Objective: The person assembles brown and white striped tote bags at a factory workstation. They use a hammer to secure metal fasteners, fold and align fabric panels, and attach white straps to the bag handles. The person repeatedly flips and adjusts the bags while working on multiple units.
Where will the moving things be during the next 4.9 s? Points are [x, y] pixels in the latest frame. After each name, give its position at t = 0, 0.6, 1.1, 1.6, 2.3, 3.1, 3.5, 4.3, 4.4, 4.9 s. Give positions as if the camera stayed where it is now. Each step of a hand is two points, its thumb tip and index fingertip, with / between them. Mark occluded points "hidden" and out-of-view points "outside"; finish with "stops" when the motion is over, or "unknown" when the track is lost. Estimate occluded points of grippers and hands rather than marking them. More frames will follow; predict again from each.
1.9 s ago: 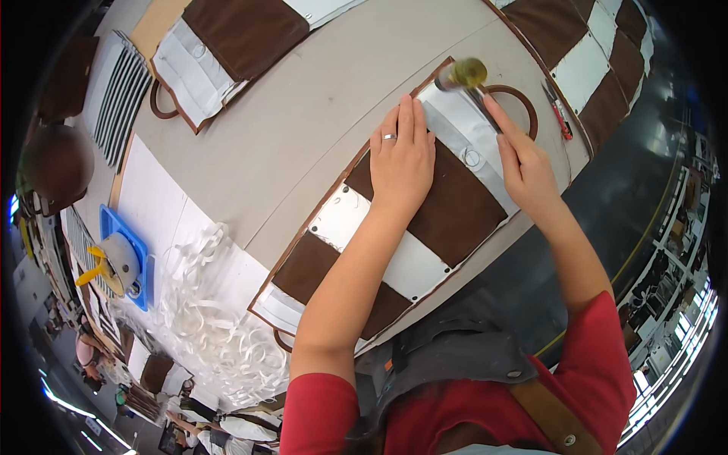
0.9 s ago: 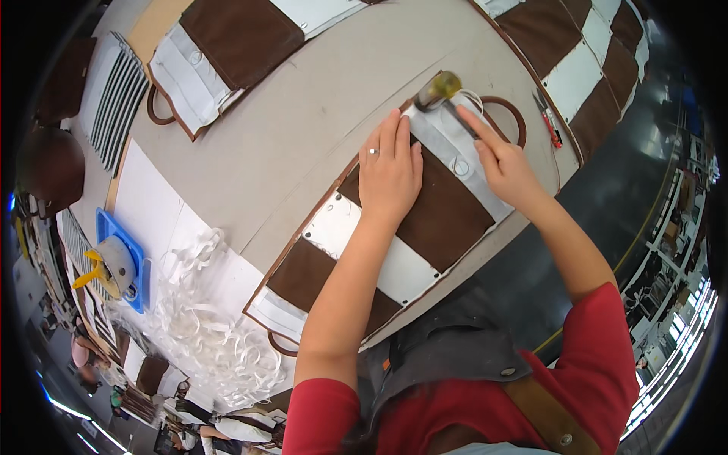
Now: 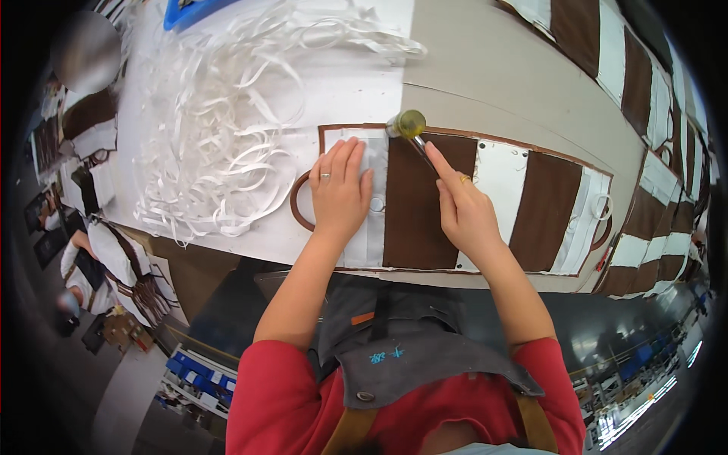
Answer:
hammer with yellow head and black grip: [435, 166] [412, 159] [544, 99] [580, 123] stops
brown tote bag panel with handles and white backing: [491, 207] [481, 206] [486, 213] [490, 215] [497, 226] [597, 267] [597, 268] outside [481, 424] [477, 377]
left hand: [366, 172]/[360, 144] [358, 166]/[348, 140] [320, 181]/[309, 156] [320, 180]/[306, 156] [294, 101]/[317, 83] [537, 248]/[554, 172] [558, 248]/[560, 195] outside [578, 408]/[588, 381] [546, 347]/[555, 316]
right hand: [443, 186]/[433, 145] [433, 179]/[409, 142] [562, 115]/[559, 87] [438, 278]/[432, 271] [449, 245]/[449, 220] [634, 286]/[649, 252] [618, 297]/[633, 268] [659, 365]/[683, 338] [631, 390]/[666, 379] [589, 351]/[592, 345]

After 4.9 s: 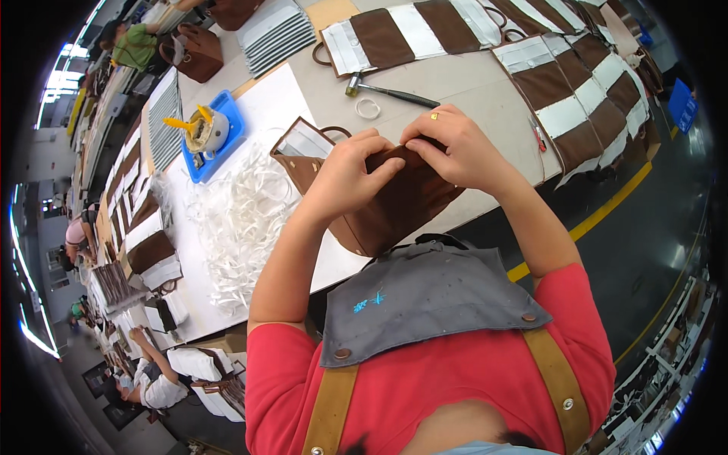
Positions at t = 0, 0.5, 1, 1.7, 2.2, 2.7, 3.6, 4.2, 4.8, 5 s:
brown tote bag panel with handles and white backing: [381, 205] [376, 207] [384, 191] [392, 155] [443, 189] [440, 197] [447, 189] stops
left hand: [398, 166]/[393, 155] [405, 168]/[397, 162] [396, 153]/[394, 147] [403, 182]/[401, 178] [473, 202]/[471, 195] [442, 151]/[439, 135] [444, 155]/[455, 137] stops
right hand: [414, 144]/[407, 140] [412, 158]/[408, 153] [431, 135]/[427, 133] [478, 82]/[471, 76] [477, 139]/[474, 133] [468, 163]/[472, 151] [467, 143]/[465, 140] [462, 137]/[465, 136] stops

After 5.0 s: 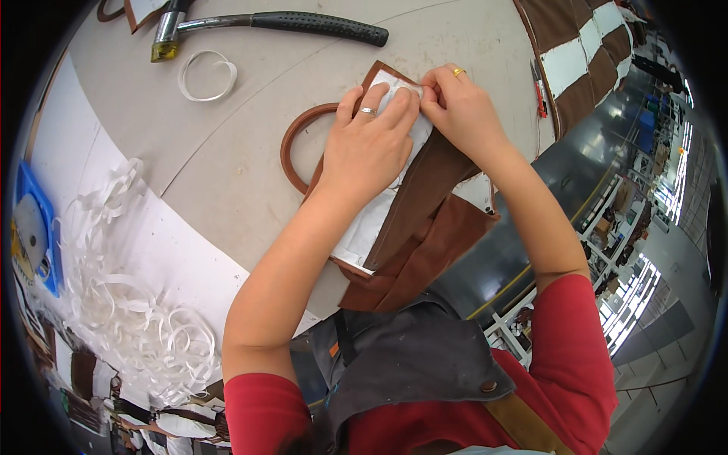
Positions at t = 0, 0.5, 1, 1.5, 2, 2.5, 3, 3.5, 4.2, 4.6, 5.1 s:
brown tote bag panel with handles and white backing: [409, 205] [409, 203] [408, 200] [407, 198] [411, 195] [413, 194] [414, 192] [417, 195] [423, 192] stops
left hand: [396, 128]/[413, 96] [394, 128]/[414, 93] [392, 130]/[412, 97] [387, 132]/[411, 96] [383, 132]/[407, 94] [381, 133]/[404, 94] [381, 133]/[401, 93] [381, 119]/[405, 86] [380, 121]/[404, 85] [379, 116]/[409, 84] [376, 121]/[409, 88]
right hand: [426, 90]/[433, 86] [425, 94]/[431, 91] [435, 88]/[437, 84] [423, 96]/[432, 96] [425, 101]/[429, 96] [433, 109]/[428, 95] [433, 112]/[423, 96] [432, 125]/[423, 106] [437, 116]/[422, 97] [437, 106]/[420, 90] [438, 114]/[413, 108]

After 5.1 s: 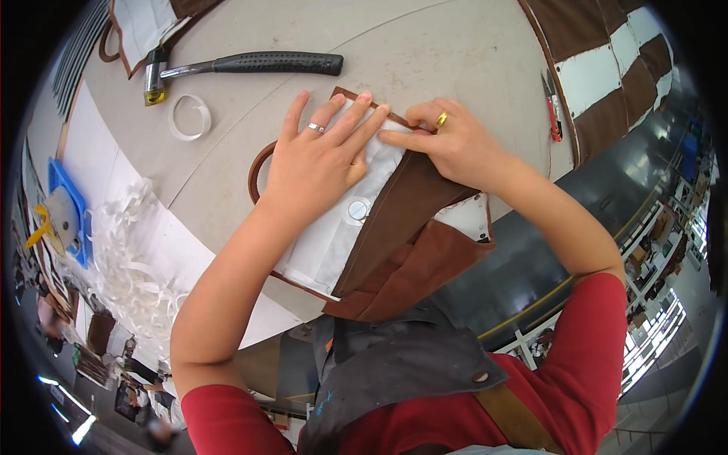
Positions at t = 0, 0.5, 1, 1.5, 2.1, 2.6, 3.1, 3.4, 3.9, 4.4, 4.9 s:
brown tote bag panel with handles and white backing: [395, 218] [392, 220] [390, 219] [367, 219] [381, 296] [306, 216] [318, 197] [319, 196] [316, 200] [308, 221] [298, 264]
left hand: [353, 148]/[386, 113] [337, 139]/[350, 106] [344, 109]/[350, 107] [261, 61]/[281, 37] [96, 267]/[91, 264] [226, 243]/[221, 227] [242, 234]/[232, 217] [243, 231]/[239, 213] [226, 229]/[230, 215] [210, 244]/[213, 230] [204, 285]/[197, 273]
right hand: [425, 138]/[392, 134] [403, 124]/[395, 117] [403, 123]/[396, 122] [449, 198]/[445, 185] [430, 364]/[410, 369] [376, 194]/[372, 176] [363, 124]/[360, 112] [367, 120]/[360, 110] [372, 117]/[365, 106] [396, 163]/[383, 129] [399, 187]/[377, 149]

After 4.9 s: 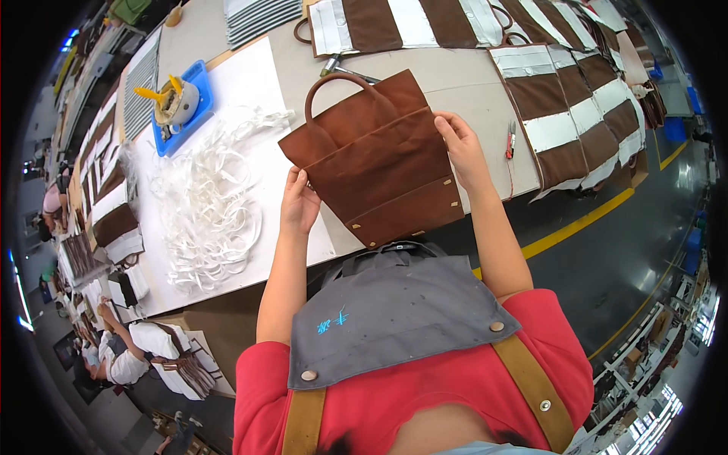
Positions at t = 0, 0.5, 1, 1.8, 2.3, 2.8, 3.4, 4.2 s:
brown tote bag panel with handles and white backing: [379, 162] [375, 160] [384, 169] [383, 203] [428, 209] [378, 190] [360, 185] [351, 188]
left hand: [302, 171]/[302, 162] [297, 165]/[299, 156] [309, 169]/[311, 160] [326, 177]/[326, 156] [344, 185]/[348, 177] [298, 256]/[298, 257] [293, 171]/[292, 166] [290, 182]/[291, 180]
right hand: [436, 120]/[430, 114] [421, 102]/[418, 102] [446, 114]/[440, 112] [447, 243]/[433, 216] [500, 250]/[488, 220] [384, 143]/[372, 137] [316, 156]/[315, 151] [299, 172]/[303, 175]

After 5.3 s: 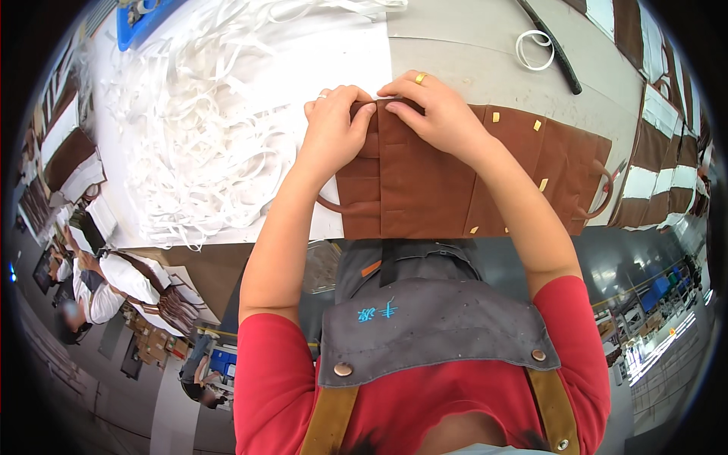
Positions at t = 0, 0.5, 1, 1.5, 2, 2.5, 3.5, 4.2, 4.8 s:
brown tote bag panel with handles and white backing: [469, 173] [468, 182] [460, 173] [483, 169] [510, 181] [513, 181] [497, 150] [609, 369] [518, 222]
left hand: [369, 108]/[368, 107] [367, 119]/[364, 116] [318, 112]/[319, 116] [375, 108]/[381, 93] [566, 130]/[561, 121] [567, 125]/[560, 117] [515, 66]/[499, 57] [470, 305]/[466, 287] [429, 158]/[416, 135]
right hand: [397, 103]/[390, 96] [377, 120]/[378, 115] [537, 126]/[541, 122] [585, 134]/[582, 125] [596, 140]/[593, 132] [586, 132]/[584, 133] [545, 185]/[537, 177] [688, 324]/[696, 297] [492, 159]/[480, 142]

